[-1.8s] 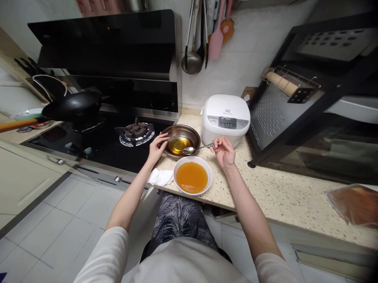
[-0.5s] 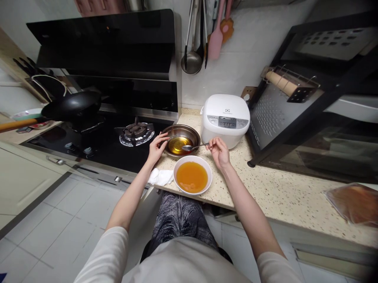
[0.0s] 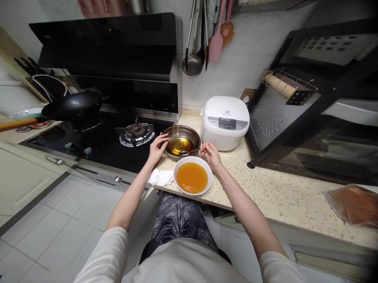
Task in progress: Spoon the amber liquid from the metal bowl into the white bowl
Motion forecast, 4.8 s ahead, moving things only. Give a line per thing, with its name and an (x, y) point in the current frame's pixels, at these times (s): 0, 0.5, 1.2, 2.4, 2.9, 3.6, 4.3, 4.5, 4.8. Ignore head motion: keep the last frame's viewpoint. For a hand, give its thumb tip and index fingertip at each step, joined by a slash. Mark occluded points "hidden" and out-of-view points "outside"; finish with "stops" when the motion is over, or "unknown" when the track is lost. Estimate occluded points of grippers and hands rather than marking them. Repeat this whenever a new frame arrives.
metal spoon: (193, 152) (192, 152) (193, 148) (199, 157) (197, 151) (192, 150) (191, 152) (192, 151) (191, 148)
right hand: (205, 143)/(205, 150) (203, 145)/(202, 151) (212, 141)/(211, 148) (220, 145)/(221, 153) (221, 138)/(221, 146) (207, 143)/(205, 150) (202, 145)/(203, 151) (205, 144)/(204, 150) (209, 142)/(208, 149)

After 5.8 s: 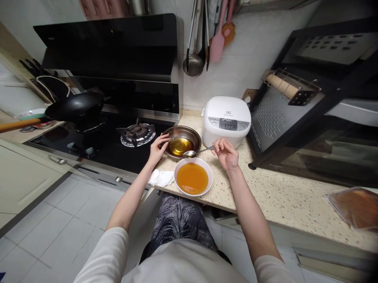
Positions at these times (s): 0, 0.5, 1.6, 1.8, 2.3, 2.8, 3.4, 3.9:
right hand: (224, 140)/(224, 150) (220, 146)/(222, 156) (205, 145)/(206, 152) (203, 146)/(204, 152) (208, 144)/(208, 151) (215, 141)/(215, 149) (222, 138)/(223, 148) (219, 142)/(221, 152)

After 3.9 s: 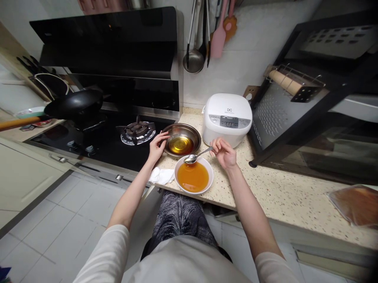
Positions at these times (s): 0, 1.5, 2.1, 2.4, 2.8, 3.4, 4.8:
metal spoon: (198, 155) (193, 149) (192, 151) (191, 151) (191, 151) (191, 146) (201, 157)
right hand: (220, 139)/(221, 150) (207, 142)/(206, 148) (202, 145)/(200, 147) (204, 143)/(202, 148) (204, 144)/(201, 149) (209, 141)/(207, 147) (223, 141)/(220, 150)

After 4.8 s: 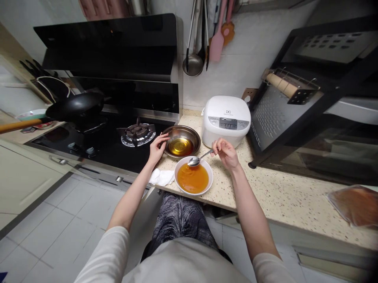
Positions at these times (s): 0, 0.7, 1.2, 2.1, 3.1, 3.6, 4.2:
metal spoon: (200, 158) (200, 158) (194, 149) (192, 152) (195, 149) (198, 156) (201, 154)
right hand: (222, 142)/(220, 151) (221, 140)/(219, 149) (212, 140)/(209, 147) (204, 144)/(202, 150) (217, 138)/(217, 146) (219, 140)/(217, 148) (223, 138)/(221, 146)

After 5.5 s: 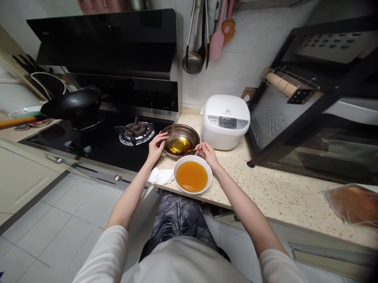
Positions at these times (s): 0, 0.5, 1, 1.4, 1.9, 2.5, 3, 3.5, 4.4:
metal spoon: (190, 151) (190, 148) (192, 147) (197, 149) (197, 156) (199, 156) (197, 150) (193, 150) (191, 151)
right hand: (202, 144)/(200, 149) (207, 141)/(205, 148) (215, 138)/(214, 146) (222, 136)/(220, 146) (220, 140)/(217, 150) (220, 141)/(218, 151) (220, 137)/(218, 146) (206, 142)/(204, 148) (201, 145)/(199, 150)

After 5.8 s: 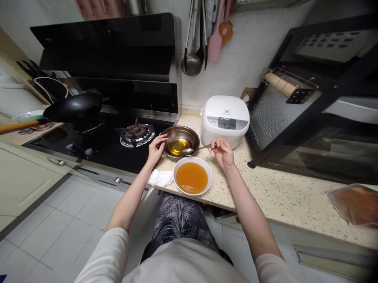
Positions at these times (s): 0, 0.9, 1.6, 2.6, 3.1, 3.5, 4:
metal spoon: (196, 149) (200, 158) (193, 149) (191, 153) (191, 151) (191, 149) (197, 147)
right hand: (220, 139)/(219, 148) (219, 144)/(219, 154) (210, 141)/(208, 148) (201, 146)/(200, 151) (204, 144)/(203, 150) (209, 141)/(207, 148) (219, 139)/(218, 146)

